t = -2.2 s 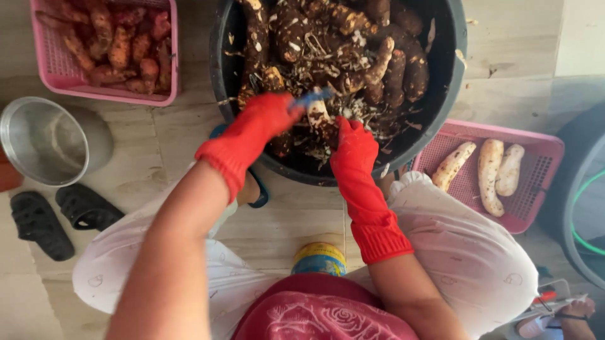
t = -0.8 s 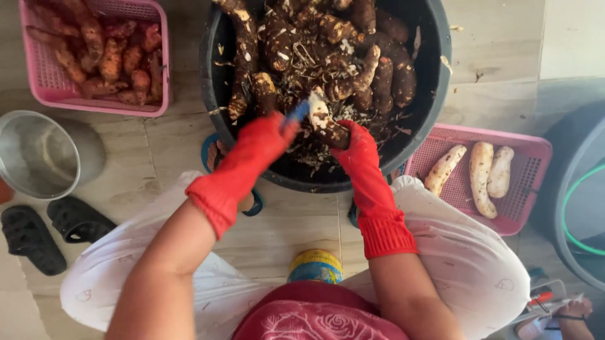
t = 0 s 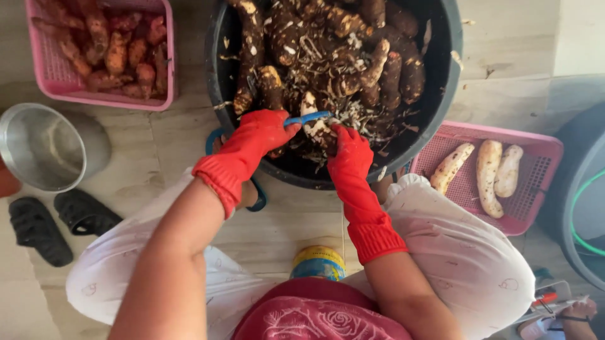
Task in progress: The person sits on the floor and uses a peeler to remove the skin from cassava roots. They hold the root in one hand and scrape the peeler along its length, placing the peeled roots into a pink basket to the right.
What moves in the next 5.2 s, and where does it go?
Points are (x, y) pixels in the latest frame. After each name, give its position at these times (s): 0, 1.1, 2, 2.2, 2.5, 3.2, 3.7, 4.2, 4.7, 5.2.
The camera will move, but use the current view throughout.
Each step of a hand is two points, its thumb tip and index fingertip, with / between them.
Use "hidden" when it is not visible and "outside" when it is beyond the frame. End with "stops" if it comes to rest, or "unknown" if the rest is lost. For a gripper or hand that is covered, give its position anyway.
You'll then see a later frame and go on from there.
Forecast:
cassava root with white flesh: (318, 123) (325, 108) (335, 117) (336, 120) (336, 115) (336, 110) (336, 113) (335, 113) (341, 117) (335, 107)
blue peeler: (306, 118) (282, 75) (307, 101) (318, 100) (295, 95) (298, 88) (320, 101) (294, 95) (303, 105) (303, 103)
left hand: (296, 125)/(286, 124) (295, 83)/(295, 93) (301, 124)/(292, 127) (312, 123)/(302, 127) (291, 113)/(283, 120) (295, 108)/(289, 113) (314, 122)/(304, 124) (291, 106)/(283, 111) (306, 120)/(300, 129) (306, 124)/(303, 127)
right hand: (333, 155)/(334, 127) (348, 139)/(360, 121) (327, 135)/(339, 132) (325, 133)/(330, 134) (333, 130)/(335, 135) (339, 120)/(338, 125) (347, 116)/(342, 123) (349, 119)/(343, 127) (364, 142)/(361, 118) (340, 126)/(347, 117)

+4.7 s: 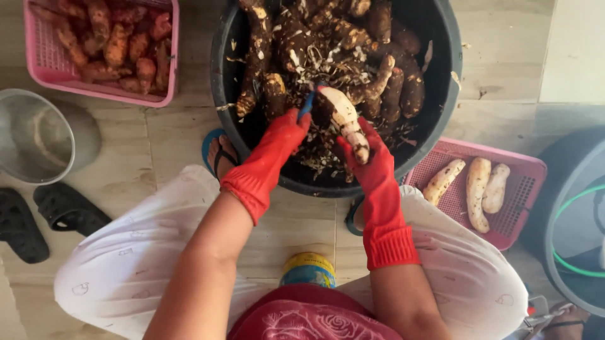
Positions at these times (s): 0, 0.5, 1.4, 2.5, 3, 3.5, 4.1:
blue peeler: (307, 103) (308, 101) (321, 106) (320, 117) (307, 91) (327, 102) (339, 120)
left hand: (309, 118)/(302, 127) (310, 122)/(305, 126) (313, 121)/(302, 126) (313, 132)/(301, 129) (301, 107)/(291, 112) (321, 119)/(312, 122) (330, 139)/(320, 140)
right hand: (365, 144)/(363, 120) (344, 126)/(350, 118) (335, 125)/(344, 115) (359, 119)/(363, 116) (371, 120)/(366, 120) (369, 121)/(364, 127) (371, 120)/(359, 124)

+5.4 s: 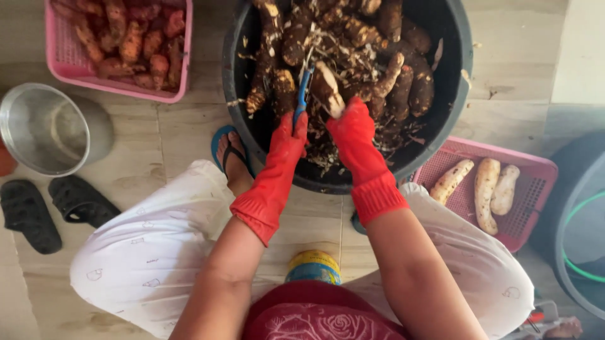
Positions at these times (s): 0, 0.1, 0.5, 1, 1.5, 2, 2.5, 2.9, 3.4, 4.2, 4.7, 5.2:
cassava root with white flesh: (328, 91) (336, 97) (352, 116) (347, 117) (343, 120) (338, 121) (340, 119) (339, 120) (341, 122) (342, 120) (347, 115) (351, 115)
blue peeler: (302, 93) (306, 91) (329, 114) (324, 101) (327, 111) (315, 100) (329, 114) (301, 106) (319, 108) (315, 107) (322, 98) (318, 98)
left hand: (305, 117)/(302, 120) (307, 116)/(304, 119) (322, 132)/(313, 132) (320, 121)/(312, 126) (317, 130)/(308, 131) (308, 115)/(297, 121) (318, 132)/(308, 135) (300, 120)/(288, 118) (315, 126)/(305, 132) (314, 126)/(303, 133) (319, 118)/(312, 128) (314, 115)/(314, 127)
right hand: (334, 121)/(347, 110) (343, 121)/(357, 107) (354, 139)/(366, 130) (350, 140)/(361, 131) (350, 147)/(359, 128) (352, 145)/(354, 130) (352, 145)/(356, 127) (353, 147)/(357, 129) (351, 149)/(357, 132) (350, 146)/(359, 129) (356, 139)/(361, 128) (355, 140)/(363, 128)

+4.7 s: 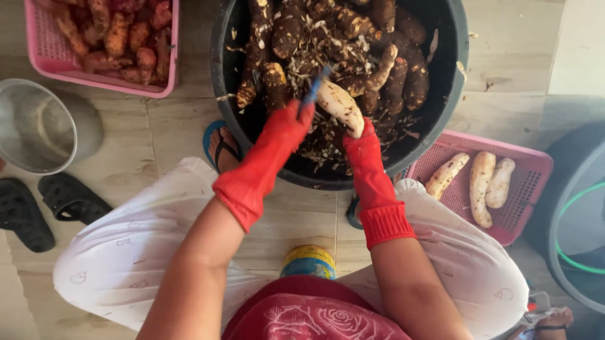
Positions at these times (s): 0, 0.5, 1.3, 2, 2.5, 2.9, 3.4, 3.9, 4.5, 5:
cassava root with white flesh: (340, 107) (344, 107) (345, 106) (344, 105) (339, 103) (340, 125) (349, 123) (355, 129) (360, 119) (414, 89)
blue peeler: (313, 90) (309, 90) (310, 98) (306, 106) (305, 81) (324, 94) (317, 87) (332, 81) stops
yellow-handled knife: hidden hidden hidden hidden hidden hidden hidden hidden (276, 76) outside
left hand: (311, 110)/(304, 121) (305, 108)/(305, 120) (312, 116)/(312, 129) (311, 125)/(315, 136) (307, 112)/(318, 117) (321, 121)/(316, 114) (309, 108)/(300, 106) (311, 82)/(293, 71) (264, 50)/(258, 51) outside
right hand: (349, 131)/(354, 121) (348, 132)/(356, 120) (346, 131)/(355, 119) (339, 136)/(347, 132) (344, 129)/(352, 107) (319, 129)/(334, 100) (324, 129)/(339, 107) (350, 108)/(352, 105) (370, 103)/(354, 103) (402, 110)/(392, 72)

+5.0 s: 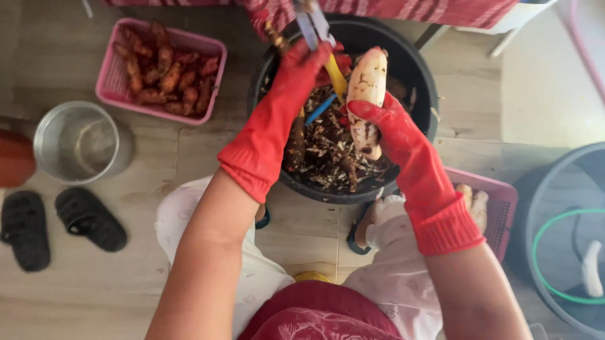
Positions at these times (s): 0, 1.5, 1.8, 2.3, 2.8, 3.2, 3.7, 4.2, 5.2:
cassava root with white flesh: (366, 99) (353, 102) (356, 100) (359, 101) (347, 105) (370, 89) (398, 81) (393, 95) (391, 103)
yellow-handled knife: (323, 47) (339, 77) (343, 85) (344, 86) (348, 86) (348, 78) (321, 63) (334, 126) (336, 128)
left hand: (326, 48)/(336, 45) (359, 129)/(337, 49) (360, 119)/(345, 55) (353, 109)/(349, 61) (347, 127)/(356, 64) (354, 102)/(355, 51) (319, 88)/(310, 52) (350, 130)/(366, 114) (345, 125)/(371, 111)
right hand: (361, 108)/(353, 94) (343, 106)/(351, 85) (346, 100)/(355, 85) (346, 104)/(359, 93) (347, 123)/(342, 97) (350, 107)/(360, 78) (443, 52)/(408, 40) (422, 53)/(390, 43) (411, 57)/(378, 43)

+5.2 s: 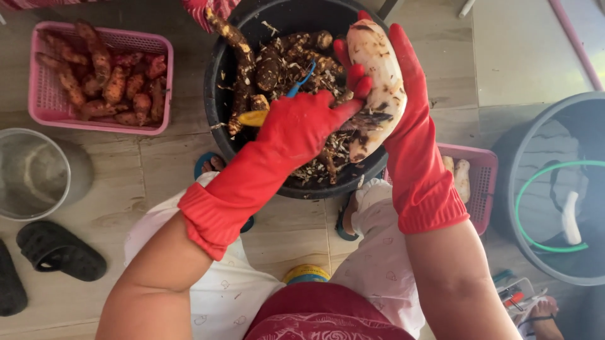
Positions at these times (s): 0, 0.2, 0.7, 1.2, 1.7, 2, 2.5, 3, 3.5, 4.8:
cassava root with white flesh: (379, 87) (377, 85) (376, 66) (375, 72) (389, 76) (408, 64) (416, 56) (419, 52) (387, 58) (392, 68)
yellow-handled knife: (320, 120) (326, 126) (345, 87) (311, 132) (318, 134) (343, 110) (345, 126) (339, 108) (318, 122) (346, 110)
left hand: (330, 116)/(357, 99) (334, 118)/(361, 86) (363, 126)/(364, 83) (326, 128)/(343, 116) (325, 142)/(362, 124) (352, 129)/(366, 112) (355, 138)/(367, 88) (347, 116)/(358, 81) (320, 83)/(343, 111) (356, 123)/(360, 83)
right hand: (398, 32)/(360, 18) (397, 34)/(365, 19) (350, 60)/(334, 67) (376, 58)/(365, 15) (404, 54)/(352, 42) (432, 45)/(385, 9) (452, 35)/outside (448, 32)/outside (389, 63)/outside (422, 33)/(367, 22)

